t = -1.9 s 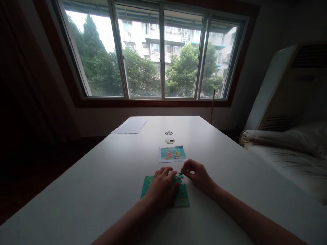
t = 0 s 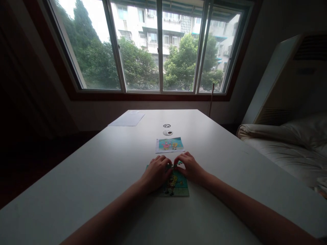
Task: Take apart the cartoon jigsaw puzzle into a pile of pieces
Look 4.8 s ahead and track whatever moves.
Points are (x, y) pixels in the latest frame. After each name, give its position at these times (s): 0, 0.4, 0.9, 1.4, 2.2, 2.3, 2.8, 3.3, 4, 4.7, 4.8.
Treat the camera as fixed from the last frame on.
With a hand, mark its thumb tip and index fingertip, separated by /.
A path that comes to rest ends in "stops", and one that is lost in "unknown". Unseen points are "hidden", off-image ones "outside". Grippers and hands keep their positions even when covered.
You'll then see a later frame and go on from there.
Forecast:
left hand: (171, 170)/(172, 166) (170, 169)/(172, 166) (170, 166)/(172, 166) (167, 164)/(171, 162) (172, 169)/(174, 167) (171, 168)/(174, 166) (175, 175)/(175, 172) (174, 179)/(173, 173) (174, 178)/(173, 176) (177, 187)/(173, 177) (177, 187)/(173, 177)
right hand: (177, 168)/(175, 166) (181, 162)/(178, 161) (177, 171)/(176, 168) (177, 168)/(177, 166) (177, 164)/(177, 163) (178, 163)/(178, 163) (176, 163)/(176, 161) (182, 180)/(180, 169) (184, 185)/(183, 169) (187, 192)/(182, 167) (187, 191)/(182, 167)

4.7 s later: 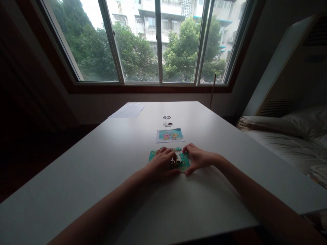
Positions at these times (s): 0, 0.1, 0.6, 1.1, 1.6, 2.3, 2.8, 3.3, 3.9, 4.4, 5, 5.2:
left hand: (179, 172)/(175, 163) (179, 172)/(175, 163) (178, 171)/(174, 163) (179, 171)/(176, 163) (179, 171)/(176, 163) (178, 168)/(177, 159) (175, 162)/(175, 158) (176, 157)/(176, 153) (177, 151)/(174, 149) (178, 154)/(175, 152) stops
right hand: (189, 176)/(184, 154) (189, 175)/(183, 154) (187, 177)/(179, 156) (187, 177)/(183, 158) (186, 176)/(184, 161) (185, 170)/(183, 159) (183, 163)/(180, 156) (179, 155)/(178, 150) (178, 157)/(180, 153) (177, 152)/(178, 152) (179, 148)/(179, 148) (180, 147)/(179, 146)

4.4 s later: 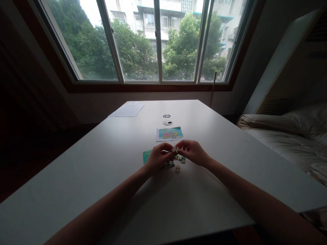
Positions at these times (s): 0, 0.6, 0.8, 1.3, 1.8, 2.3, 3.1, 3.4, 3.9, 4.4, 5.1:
left hand: (177, 153)/(173, 151) (176, 152)/(175, 151) (175, 152)/(175, 150) (176, 151)/(174, 148) (174, 149)/(175, 147) (174, 148)/(173, 145) (170, 154)/(171, 154) (168, 162)/(170, 160) (163, 159)/(165, 154) (163, 171)/(164, 166) (164, 156)/(169, 156)
right hand: (176, 150)/(176, 150) (177, 147)/(177, 147) (178, 145)/(178, 144) (175, 151)/(177, 152) (178, 147)/(179, 152) (179, 147)/(178, 148) (180, 161)/(182, 158) (183, 158)/(181, 157) (179, 160)/(177, 159) (179, 173)/(178, 167) (179, 161)/(181, 162)

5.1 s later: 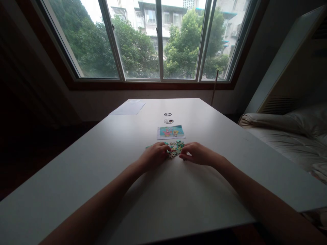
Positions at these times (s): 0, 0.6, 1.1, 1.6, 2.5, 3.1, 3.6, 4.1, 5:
green cartoon jigsaw puzzle: (163, 152) (162, 155) (162, 164) (161, 165) (161, 164) (161, 164) (161, 167) stops
left hand: (166, 153)/(171, 153) (162, 161)/(159, 148) (160, 169)/(163, 152) (163, 159)/(168, 148) (165, 171)/(166, 152) (166, 171)/(167, 153) (173, 156)/(172, 155) (173, 151)/(173, 152) (165, 148)/(166, 147)
right hand: (181, 158)/(183, 159) (172, 167)/(165, 156) (178, 157)/(173, 152) (174, 176)/(171, 171) (176, 174)/(174, 162) (175, 167)/(174, 161) (175, 149)/(178, 148) (177, 147)/(175, 145) (174, 164)/(173, 160)

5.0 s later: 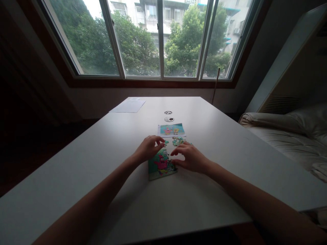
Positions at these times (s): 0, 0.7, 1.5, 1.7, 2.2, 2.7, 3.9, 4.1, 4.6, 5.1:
green cartoon jigsaw puzzle: (162, 165) (163, 165) (163, 167) (163, 167) (164, 167) (165, 167) (169, 171) (168, 168) (168, 160) (168, 159)
left hand: (164, 145)/(165, 144) (161, 160)/(161, 151) (162, 162)/(164, 151) (162, 161)/(163, 151) (163, 161)/(163, 151) (162, 160)/(163, 151) (169, 174)/(168, 157) (170, 164)/(169, 157) (171, 151)/(169, 149) (171, 150)/(171, 147)
right hand: (173, 162)/(172, 157) (176, 160)/(174, 159) (176, 173)/(175, 162) (176, 168)/(176, 162) (179, 170)/(177, 161) (180, 170)/(181, 166) (175, 161)/(175, 155) (176, 158)/(176, 153) (175, 147)/(177, 148) (176, 148)/(178, 147)

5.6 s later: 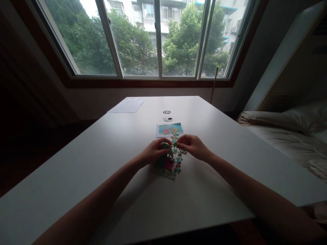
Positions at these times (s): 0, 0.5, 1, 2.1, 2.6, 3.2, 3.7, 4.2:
green cartoon jigsaw puzzle: (166, 163) (165, 167) (165, 169) (164, 169) (164, 168) (164, 169) (164, 169) (164, 166)
left hand: (173, 150)/(172, 146) (174, 147)/(171, 150) (170, 146)/(167, 148) (172, 148)/(171, 151) (174, 150)/(171, 153) (172, 150)/(170, 151) (171, 151)/(171, 149) (163, 150)/(164, 149)
right hand: (177, 146)/(177, 144) (177, 149)/(176, 147) (179, 147)/(176, 146) (177, 147)/(175, 147) (175, 149)/(175, 149) (178, 145)/(178, 145) (178, 147)/(178, 149) (182, 165)/(174, 161)

